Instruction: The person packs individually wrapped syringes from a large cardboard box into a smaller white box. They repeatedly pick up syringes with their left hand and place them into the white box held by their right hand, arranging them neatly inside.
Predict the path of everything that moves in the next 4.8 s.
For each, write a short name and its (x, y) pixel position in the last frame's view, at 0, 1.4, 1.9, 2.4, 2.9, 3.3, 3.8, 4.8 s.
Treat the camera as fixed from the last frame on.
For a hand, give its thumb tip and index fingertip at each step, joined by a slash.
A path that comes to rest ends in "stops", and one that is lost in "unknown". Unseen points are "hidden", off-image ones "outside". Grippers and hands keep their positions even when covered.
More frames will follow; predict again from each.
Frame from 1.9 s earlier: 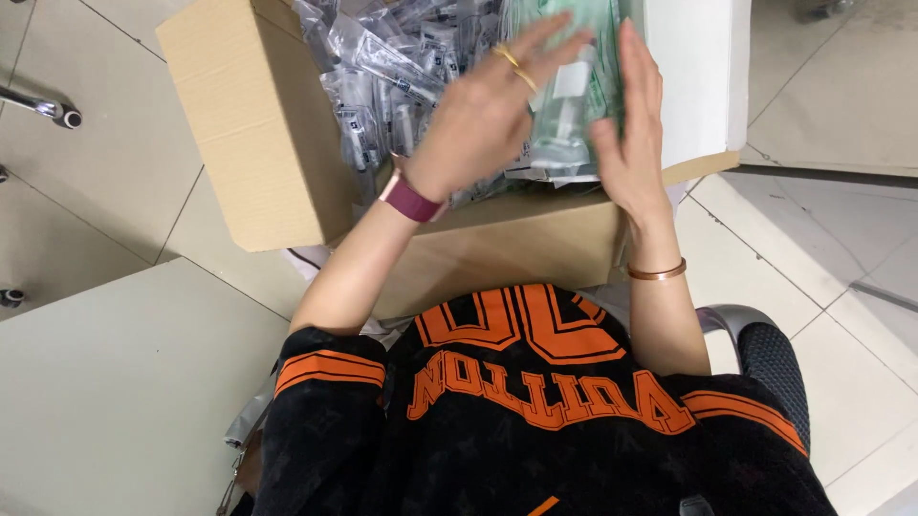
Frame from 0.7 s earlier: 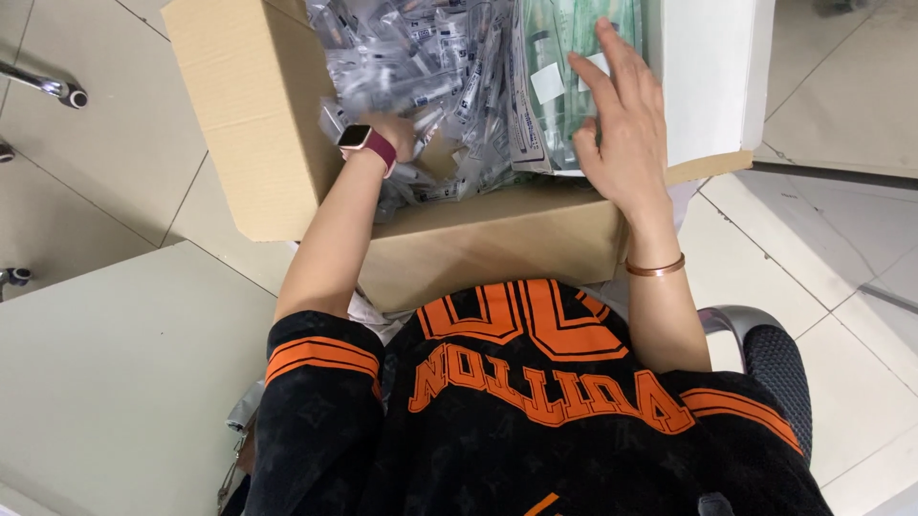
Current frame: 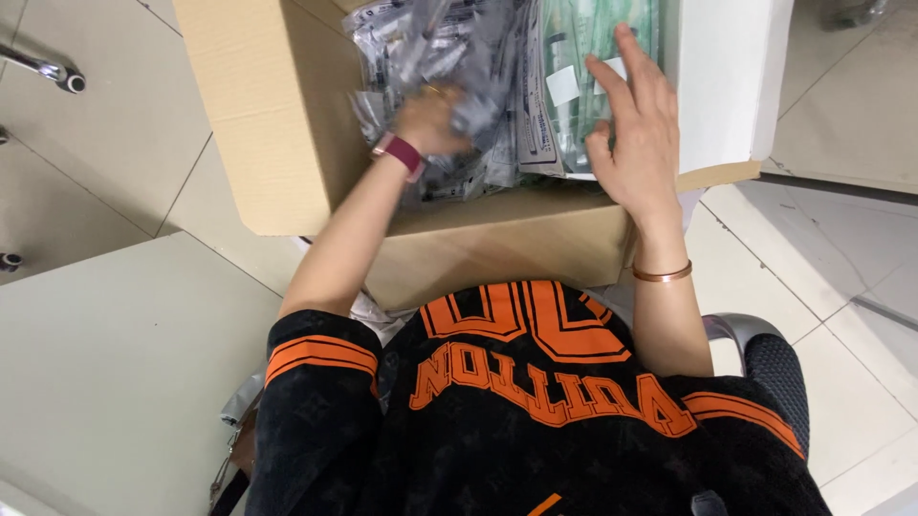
white syringe box with lid: (600, 83) (592, 89) (594, 87) (601, 85) (609, 82) (449, 76) (397, 90) (397, 89)
green-wrapped syringe: (564, 82) (564, 82) (564, 82) (564, 82) (570, 83) (415, 89) (372, 126) (371, 120)
pile of clear-wrapped syringes: (438, 86) (440, 110) (448, 109) (442, 91) (426, 87) (426, 87) (556, 95) (560, 115)
left hand: (469, 148)/(459, 89) (413, 34)/(407, 27) (447, 90)/(402, 50) (482, 116)/(466, 81) (534, 56)/outside (346, 94)/(339, 47) (311, 139)/(300, 83) (320, 141)/(300, 78)
right hand: (609, 131)/(594, 64) (609, 121)/(602, 67) (613, 119)/(605, 66) (619, 120)/(621, 60) (621, 131)/(653, 56) (792, 151)/(820, 115) (566, 162)/(566, 155) (532, 87)/(513, 48)

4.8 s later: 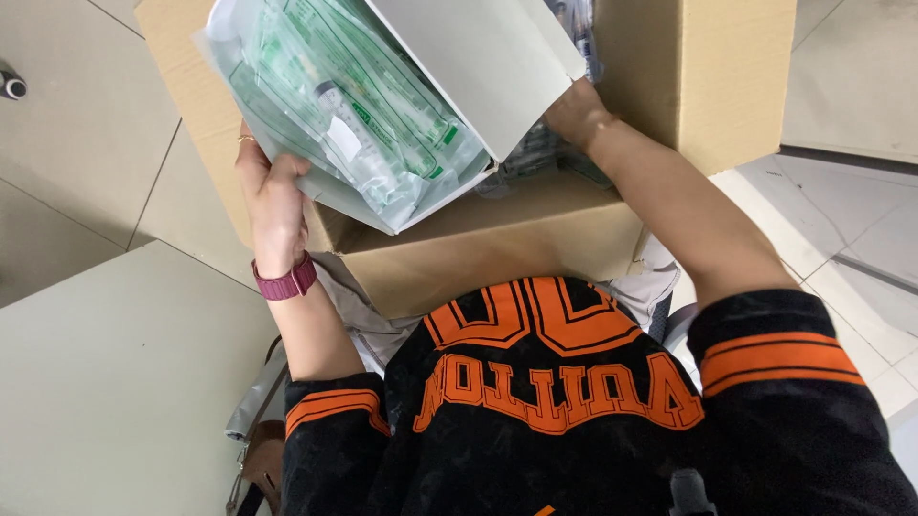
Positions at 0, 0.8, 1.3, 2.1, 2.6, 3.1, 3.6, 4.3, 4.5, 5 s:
white syringe box with lid: (376, 100) (385, 105) (382, 106) (395, 101) (396, 109) (396, 108) (399, 110) (404, 103) (396, 92) (408, 89)
green-wrapped syringe: (351, 140) (364, 146) (372, 145) (373, 148) (377, 149) (378, 150) (378, 149) (379, 144) hidden hidden
green-wrapped syringe: hidden (559, 139) (525, 104) (390, 81) (395, 85) (400, 88) (400, 88) (401, 103) (410, 103) (416, 108)
green-wrapped syringe: hidden hidden hidden hidden hidden hidden (598, 142) (464, 77) (346, 95) (362, 96)
pile of clear-wrapped syringes: (552, 115) (554, 132) (554, 132) (554, 132) (558, 135) (561, 124) (689, 32) (689, 32) (689, 32) (555, 66)
left hand: (298, 166)/(270, 98) (301, 163)/(276, 97) (308, 160)/(280, 91) (317, 162)/(287, 91) (320, 163)/(289, 92) (320, 161)/(285, 87) (321, 161)/(287, 85) (325, 159)/(295, 90) (329, 159)/(295, 88) (333, 157)/(297, 90)
right hand: (519, 81)/(497, 42) (569, 146)/(572, 119) (566, 172)/(578, 123) (605, 76)/(611, 73) (564, 95)/(545, 81) (562, 158)/(539, 131) (654, 142)/(655, 139) (554, 156)/(564, 112) (554, 70)/(565, 44) (567, 135)/(547, 123)

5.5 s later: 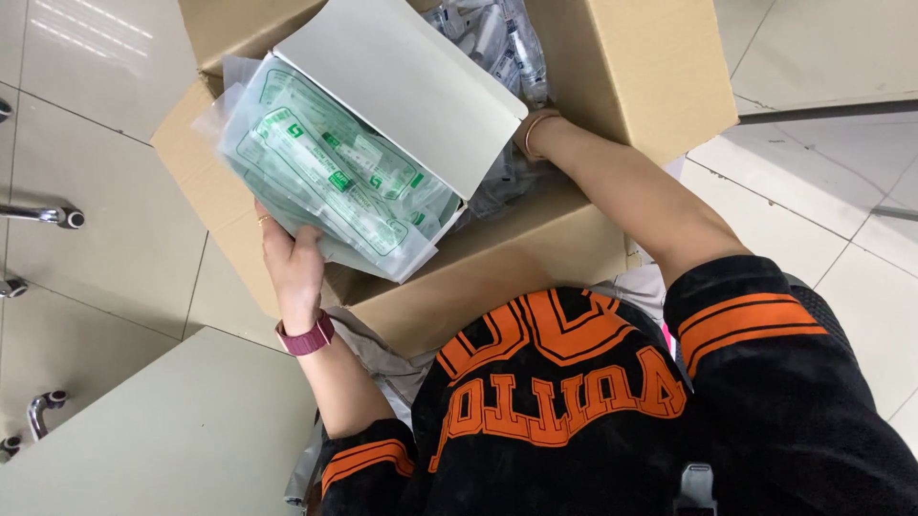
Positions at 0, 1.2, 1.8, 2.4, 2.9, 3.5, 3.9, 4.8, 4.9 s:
white syringe box with lid: (359, 151) (344, 162) (357, 156) (350, 162) (355, 159) (325, 163) (357, 159) stops
pile of clear-wrapped syringes: (499, 79) (488, 117) (488, 117) (517, 98) (522, 119) (480, 121) (492, 106) (519, 131) (520, 135)
right hand: (522, 150)/(518, 133) (385, 203)/(349, 126) (553, 88)/(554, 78) (523, 156)/(516, 130) (539, 111)/(534, 70) (491, 128)/(449, 118) (563, 125)/(538, 94) (500, 116)/(488, 99) (476, 125)/(465, 102)

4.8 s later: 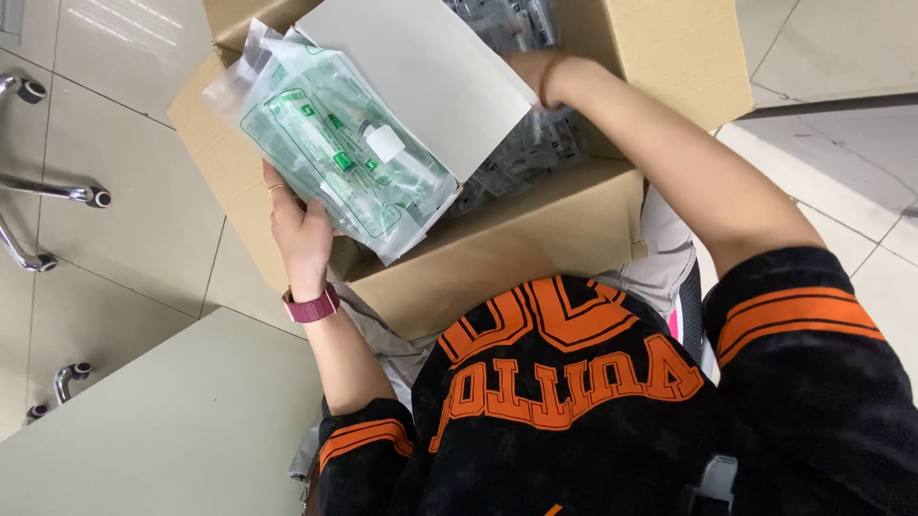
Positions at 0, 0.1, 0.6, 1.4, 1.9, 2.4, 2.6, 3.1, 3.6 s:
white syringe box with lid: (361, 140) (360, 136) (341, 141) (382, 121) (358, 131) (349, 152) (359, 142) (362, 139) (345, 104)
green-wrapped syringe: (323, 155) (321, 151) (337, 147) (367, 138) (404, 191) hidden hidden hidden hidden
pile of clear-wrapped syringes: (524, 115) (523, 118) (446, 95) stops
left hand: (311, 202)/(259, 151) (310, 199)/(259, 150) (323, 167)/(273, 145) (307, 89)/(229, 27) (353, 117)/(318, 83) (393, 203)/(374, 156) (288, 216)/(273, 183) (360, 192)/(279, 152) (308, 172)/(292, 125)
right hand: (505, 100)/(493, 82) (479, 107)/(469, 85) (368, 204)/(322, 103) (425, 145)/(375, 32) (400, 178)/(363, 67) (384, 212)/(347, 125) (380, 227)/(337, 152) (370, 207)/(333, 141) (371, 215)/(337, 79)

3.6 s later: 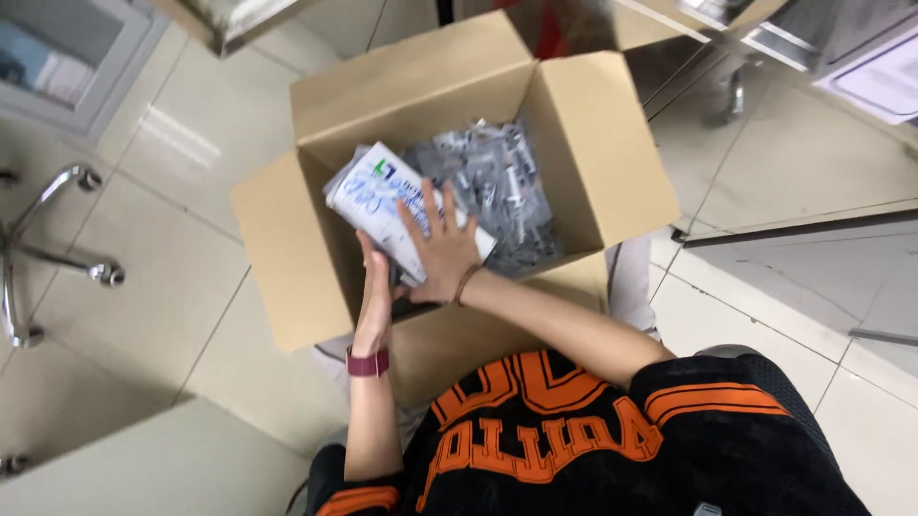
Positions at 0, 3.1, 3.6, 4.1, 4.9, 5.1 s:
white syringe box with lid: (406, 215) (518, 224) (428, 220) (352, 250) (339, 271) (346, 270)
pile of clear-wrapped syringes: (491, 186) (459, 265) (467, 292) (434, 224) (469, 237) (480, 233)
left hand: (375, 252)/(362, 227) (427, 256)/(410, 281) (541, 235)/(500, 235) (528, 322)/(509, 292) (389, 288)/(305, 249) (376, 291)/(304, 251)
right hand: (407, 299)/(405, 199) (565, 258)/(548, 202) (423, 192)/(444, 164) (369, 281)/(358, 198) (419, 222)/(408, 208) (418, 248)/(390, 217)

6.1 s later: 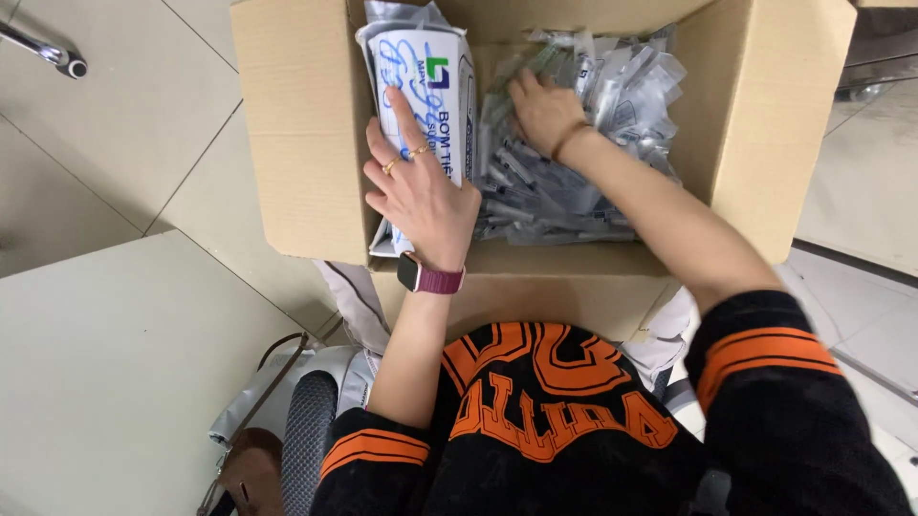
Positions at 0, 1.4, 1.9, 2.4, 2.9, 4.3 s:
white syringe box with lid: (423, 136) (412, 136) (424, 142) (423, 141) (442, 148) (438, 123)
green-wrapped syringe: (524, 79) hidden (571, 160) (547, 129) (565, 83) (383, 102)
pile of clear-wrapped syringes: (588, 143) (571, 152) (591, 143) (587, 122) (605, 151) (605, 151)
left hand: (455, 161)/(384, 93) (432, 154)/(412, 85) (451, 163)/(396, 90) (440, 180)/(405, 91) (485, 147)/(406, 106) (374, 188)/(383, 143)
right hand: (513, 133)/(526, 113) (407, 202)/(393, 171) (534, 228)/(501, 222) (502, 170)/(497, 157) (548, 133)/(537, 118) (456, 185)/(472, 154)

